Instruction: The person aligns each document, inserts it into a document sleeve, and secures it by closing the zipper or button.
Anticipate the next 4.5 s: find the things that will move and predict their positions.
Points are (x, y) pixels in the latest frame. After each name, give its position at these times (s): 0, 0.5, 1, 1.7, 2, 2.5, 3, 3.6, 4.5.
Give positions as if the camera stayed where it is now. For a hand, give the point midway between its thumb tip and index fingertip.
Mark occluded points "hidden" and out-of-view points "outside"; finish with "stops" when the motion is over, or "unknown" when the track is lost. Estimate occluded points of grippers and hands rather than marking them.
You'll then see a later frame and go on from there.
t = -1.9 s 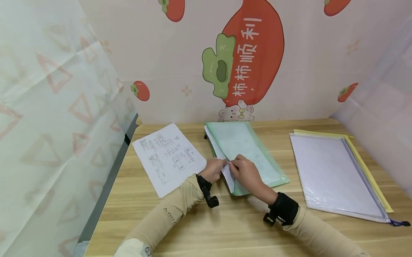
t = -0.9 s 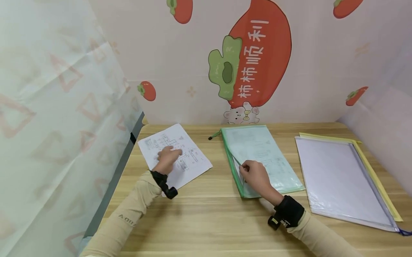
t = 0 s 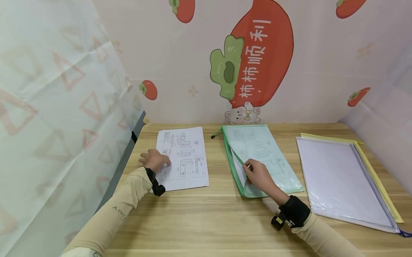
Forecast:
white sheet with technical drawings: (182, 157) (193, 158) (198, 153) (203, 166) (204, 164) (210, 158) (215, 161) (218, 162) (226, 159)
left hand: (158, 161) (172, 157) (175, 155) (180, 165) (181, 164) (187, 158) (193, 162) (202, 168) (215, 168)

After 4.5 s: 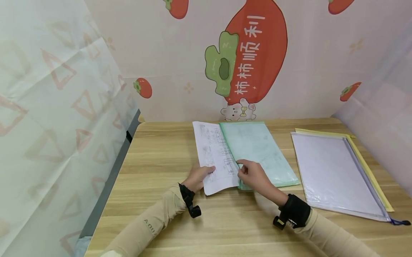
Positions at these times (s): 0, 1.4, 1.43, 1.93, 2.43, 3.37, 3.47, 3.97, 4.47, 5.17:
green mesh zipper pouch: (257, 153) (256, 163) (255, 163) (245, 163) (247, 163) (243, 133) (242, 129) (233, 135) (231, 133) (244, 135)
white sheet with technical drawings: (223, 156) (241, 161) (243, 161) (243, 163) (246, 163) hidden hidden hidden hidden hidden
left hand: (212, 166) (220, 166) (220, 167) (225, 168) (202, 156) (191, 112) (188, 109) (188, 120) (189, 118) (222, 131)
right hand: (235, 168) (227, 180) (227, 180) (225, 185) (229, 191) (290, 123) (290, 120) (274, 124) (272, 121) (250, 125)

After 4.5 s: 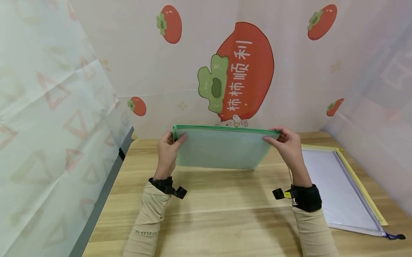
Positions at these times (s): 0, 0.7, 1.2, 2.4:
green mesh zipper pouch: (223, 148) (236, 149) (246, 159) hidden
left hand: (183, 133) (215, 146) (224, 154) unknown
right hand: (263, 135) (241, 140) (222, 150) unknown

